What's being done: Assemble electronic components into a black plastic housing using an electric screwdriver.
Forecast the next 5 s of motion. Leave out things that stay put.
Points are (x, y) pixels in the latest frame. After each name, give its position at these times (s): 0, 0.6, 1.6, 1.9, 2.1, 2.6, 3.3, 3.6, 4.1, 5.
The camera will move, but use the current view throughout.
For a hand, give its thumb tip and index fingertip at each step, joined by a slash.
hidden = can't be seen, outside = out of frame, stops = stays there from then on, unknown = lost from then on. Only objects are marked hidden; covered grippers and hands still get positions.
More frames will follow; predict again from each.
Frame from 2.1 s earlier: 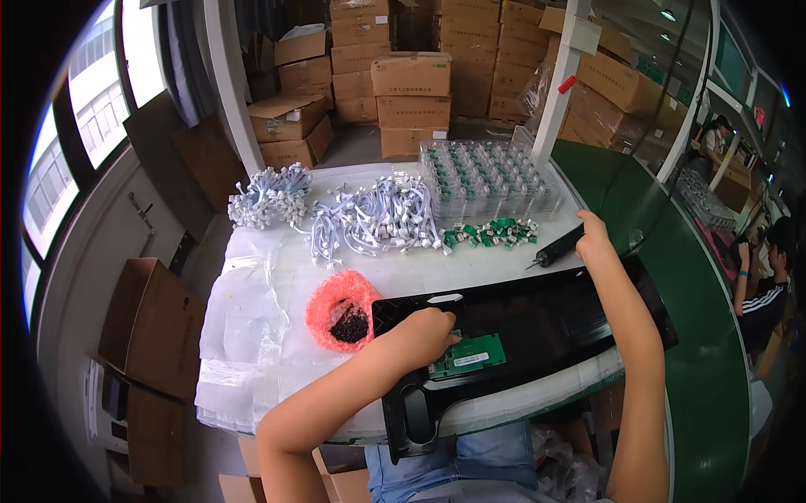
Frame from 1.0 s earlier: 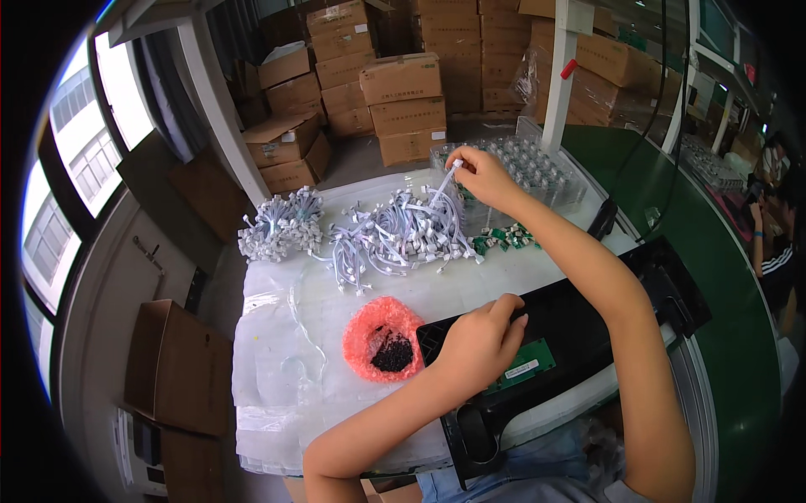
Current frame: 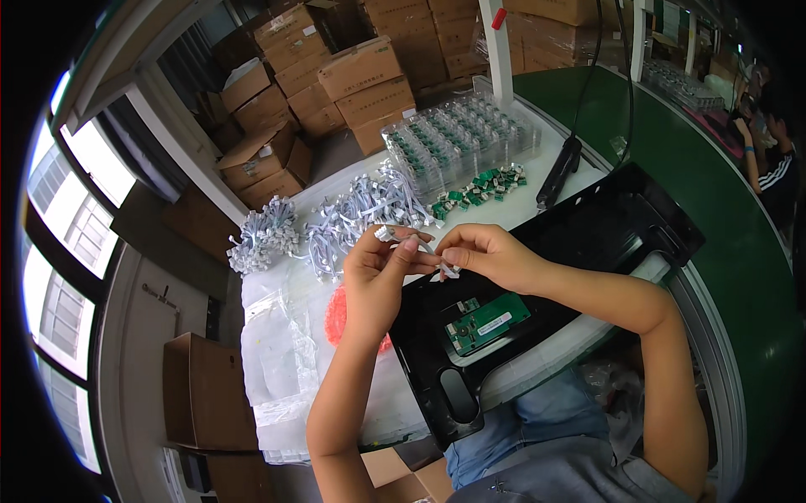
black plastic housing with circuit board: (542, 283) (542, 283) (542, 283) (542, 283) (542, 283) (542, 283) (542, 283) (542, 283) (555, 275) (775, 325)
short white connector cable: (419, 248) (418, 293) (430, 313) (426, 310) (427, 308) (449, 304) (439, 301) (420, 324) (425, 319) hidden
left hand: (409, 236)/(415, 232) (415, 280)/(410, 258) (430, 310)/(427, 296) (423, 312)/(424, 297) (425, 310)/(426, 296) (457, 309)/(453, 299) (452, 311)/(447, 302) (445, 310)/(440, 302) (449, 316)/(442, 303) (342, 306)/(336, 306)
right hand: (445, 254)/(435, 253) (435, 298)/(439, 306) (443, 340)/(439, 325) (441, 333)/(436, 313) (453, 321)/(446, 302) (484, 325)/(473, 301) (486, 328)/(460, 304) (486, 323)/(460, 304) (525, 230)/(530, 217) unknown

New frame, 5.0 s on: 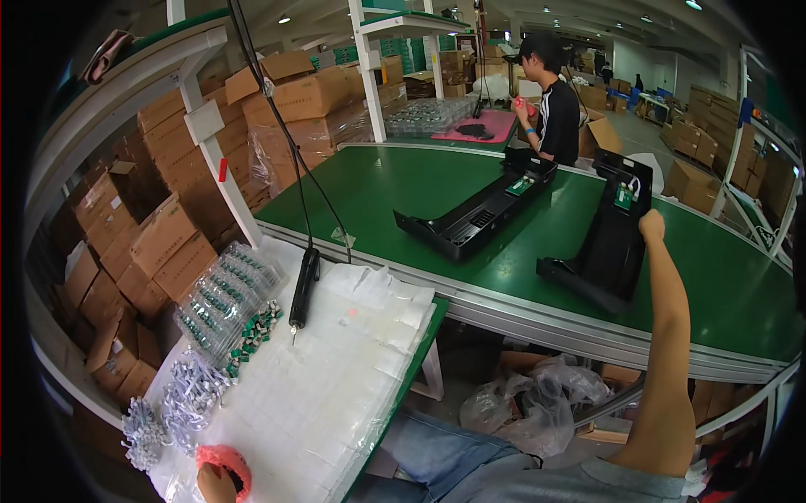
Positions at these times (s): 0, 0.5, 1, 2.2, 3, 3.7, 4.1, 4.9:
black electric screwdriver: (304, 288) (304, 288) (304, 288) (304, 288) (280, 250) (229, 286) (233, 286) (266, 246)
black plastic housing with circuit board: (612, 239) (616, 247) (630, 260) (630, 260) (630, 260) (630, 260) (630, 260) hidden
black plastic housing with circuit board: (482, 210) (482, 210) (504, 216) (346, 378) (339, 389) stops
short white connector cable: (633, 186) (646, 212) (643, 224) (643, 224) (643, 224) (643, 224) (643, 224) hidden
left hand: (218, 469)/(215, 471) (228, 471)/(230, 470) (230, 471)/(229, 470) (244, 486)/(255, 488) (258, 469)/(259, 474) (251, 411)/(255, 418) (255, 413)/(253, 421) (229, 370)/(227, 358)
right hand: (647, 216)/(648, 218) (602, 186)/(606, 187) (538, 206)/(543, 209) (311, 343)/(315, 334) (270, 236)/(279, 239) (207, 286)/(221, 261) (207, 280)/(223, 269) (263, 202)/(253, 210)

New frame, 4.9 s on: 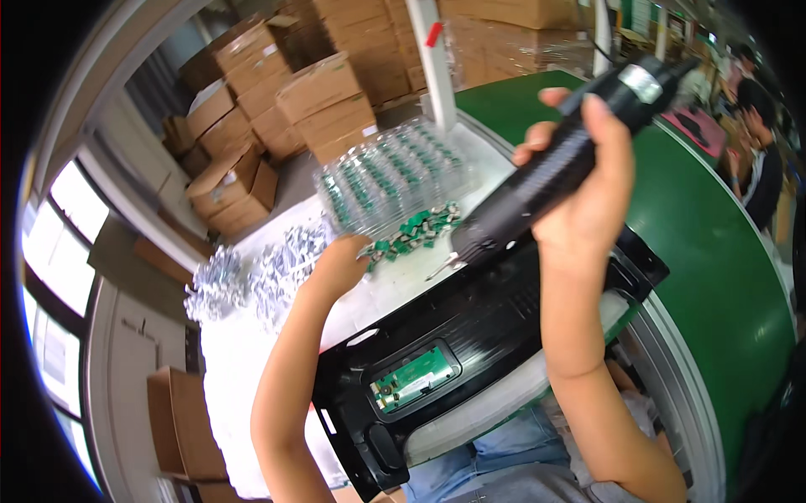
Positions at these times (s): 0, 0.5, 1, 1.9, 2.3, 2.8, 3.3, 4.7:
black electric screwdriver: (560, 163) (575, 162) (526, 190) (330, 322) (332, 318) (326, 327) (317, 319) (478, 216)
small green connector board: hidden (392, 245) (362, 279) (394, 355) hidden hidden hidden hidden
left hand: (366, 258)/(369, 243) (385, 244)/(384, 234) (356, 286)/(359, 277) (384, 362)/(391, 338) (390, 345)/(399, 338) (390, 343)/(398, 335) (390, 345)/(396, 336) (407, 364)/(404, 356)
right hand: (589, 102)/(551, 99) (626, 98)/(606, 89) (554, 106)/(545, 101) (322, 316)/(332, 260) (323, 316)/(331, 265) (325, 331)/(327, 284) (321, 322)/(317, 270) (387, 198)/(399, 182)

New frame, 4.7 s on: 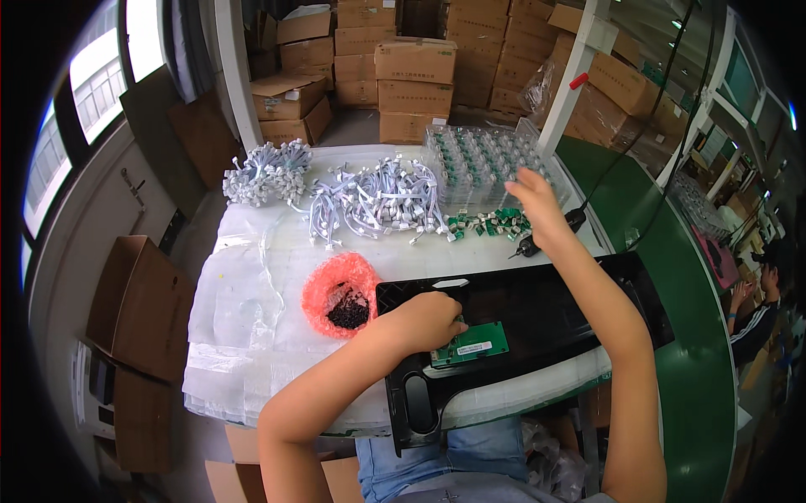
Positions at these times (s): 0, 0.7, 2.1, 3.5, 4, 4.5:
short white connector cable: hidden (422, 151) (420, 302) (430, 321) (443, 313) hidden
left hand: (461, 327)/(454, 320) (473, 313)/(456, 310) (428, 316)/(428, 299) (431, 311)/(431, 300) (444, 316)/(440, 310) (448, 310)/(445, 304)
right hand: (507, 180)/(511, 173) (421, 160)/(431, 162) (430, 309)/(431, 303) (470, 318)/(469, 314) (459, 317)/(459, 313) (463, 313)/(464, 308)

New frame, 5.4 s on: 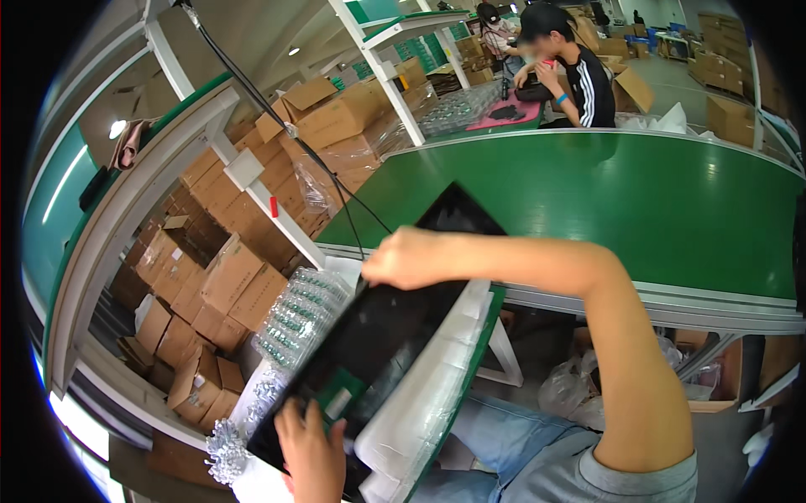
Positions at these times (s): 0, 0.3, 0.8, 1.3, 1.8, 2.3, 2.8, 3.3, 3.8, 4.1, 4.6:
black plastic housing with circuit board: (378, 333) (485, 131) (665, 188) (634, 195) stops
short white connector cable: hidden (375, 78) (690, 155) (661, 167) stops
left hand: (337, 430)/(316, 407) (372, 408)/(354, 381) (397, 386)/(386, 367) (282, 467)/(280, 466) (308, 477)/(304, 475) (319, 482)/(315, 473) (317, 480)/(313, 475) stops
right hand: (377, 283)/(380, 273) (542, 106)/(546, 98) (701, 173)/(701, 172) (626, 125)/(628, 111) (343, 318)/(338, 310) (350, 357)/(345, 351) (352, 353)/(349, 348) (352, 348)/(349, 344) (355, 344)/(351, 340) stops

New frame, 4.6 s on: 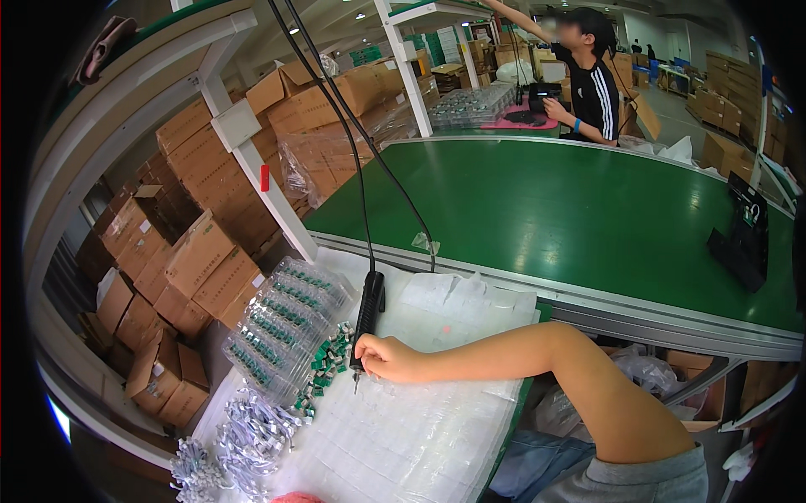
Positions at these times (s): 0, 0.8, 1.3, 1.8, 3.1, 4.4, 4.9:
left hand: outside outside outside outside outside (333, 467)/(321, 460) (376, 407)/(367, 398)
right hand: (365, 361)/(360, 357) (366, 358)/(362, 355) (368, 358)/(363, 354) (368, 358)/(364, 354) (367, 358)/(365, 356) (353, 355)/(348, 352) (347, 350)/(347, 349)

